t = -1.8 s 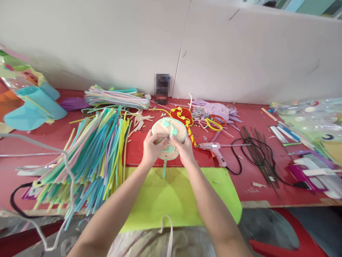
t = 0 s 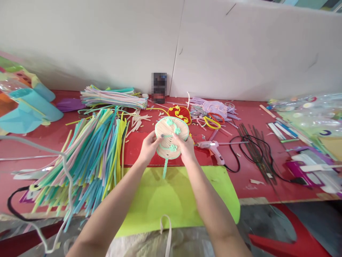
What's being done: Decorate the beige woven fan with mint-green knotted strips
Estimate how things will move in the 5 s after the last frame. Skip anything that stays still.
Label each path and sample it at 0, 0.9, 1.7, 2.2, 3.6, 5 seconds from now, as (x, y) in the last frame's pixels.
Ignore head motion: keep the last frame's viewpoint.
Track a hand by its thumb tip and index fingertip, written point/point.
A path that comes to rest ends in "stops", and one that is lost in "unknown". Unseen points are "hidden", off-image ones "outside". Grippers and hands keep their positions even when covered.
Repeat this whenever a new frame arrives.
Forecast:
left hand: (163, 135)/(163, 129) (163, 143)/(159, 123) (164, 138)/(164, 134) (162, 139)/(167, 135) (162, 137)/(162, 132) (162, 139)/(163, 135)

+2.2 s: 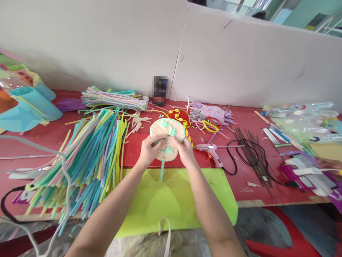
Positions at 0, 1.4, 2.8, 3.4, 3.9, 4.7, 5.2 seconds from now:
beige woven fan with mint-green decorations: (167, 139) (171, 139) (170, 139) (164, 155) stops
scissors with yellow and red handles: (209, 124) (209, 124) (209, 124) (209, 124) (209, 124) (209, 120) (204, 137)
left hand: (163, 141)/(167, 137) (162, 139)/(162, 134) (163, 140)/(163, 137) (159, 149)/(157, 148) (161, 145)/(161, 148) (156, 144)/(158, 141) (162, 149)/(162, 148)
right hand: (173, 137)/(171, 133) (176, 135)/(175, 130) (180, 133)/(175, 131) (172, 148)/(176, 140) (215, 134)/(214, 135) (210, 127)/(211, 125) unknown

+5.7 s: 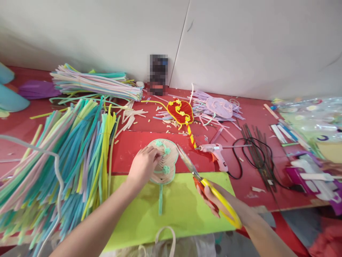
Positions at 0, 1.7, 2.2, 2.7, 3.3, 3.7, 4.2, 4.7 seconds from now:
scissors with yellow and red handles: (203, 186) hidden hidden hidden (188, 184) (215, 132) (208, 130) (209, 131)

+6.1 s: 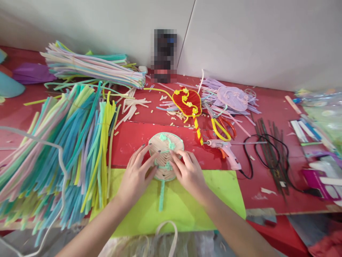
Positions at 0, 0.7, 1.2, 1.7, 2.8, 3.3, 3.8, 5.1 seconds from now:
pink hot glue gun: (224, 148) (224, 148) (224, 148) (224, 148) (227, 150) (201, 155) (199, 155) (199, 160)
left hand: (154, 166)/(160, 155) (166, 184)/(169, 164) (170, 181)/(169, 160) (170, 179)/(170, 159) (169, 177)/(171, 159) (167, 175)/(172, 158) stops
right hand: (173, 163)/(170, 151) (176, 163)/(169, 151) (176, 165)/(171, 152) (233, 158)/(239, 155) (218, 159)/(225, 158) (196, 165)/(208, 157) (194, 166)/(206, 157) (191, 170)/(204, 162)

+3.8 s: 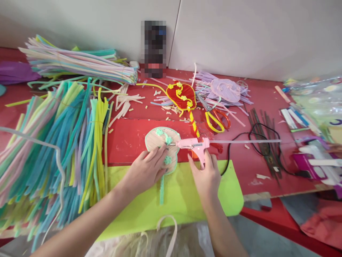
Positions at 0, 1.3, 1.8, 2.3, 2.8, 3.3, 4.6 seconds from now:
pink hot glue gun: (196, 147) (196, 151) (195, 152) (195, 152) (195, 152) (197, 153) (221, 122)
right hand: (191, 157)/(202, 149) (189, 162)/(201, 153) (187, 162)/(200, 154) (189, 163)/(200, 155) (189, 162)/(200, 156) (190, 162)/(200, 155) (218, 130)/(224, 127)

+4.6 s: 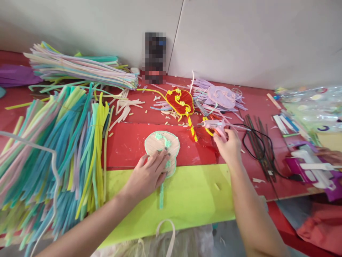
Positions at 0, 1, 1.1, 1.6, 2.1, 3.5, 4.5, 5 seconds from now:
pink hot glue gun: (217, 127) (216, 135) stops
right hand: (216, 135)/(221, 132) (180, 164)/(174, 155) (177, 162)/(170, 153) (175, 162)/(169, 153) (181, 156)/(182, 153) (167, 145)/(172, 140) stops

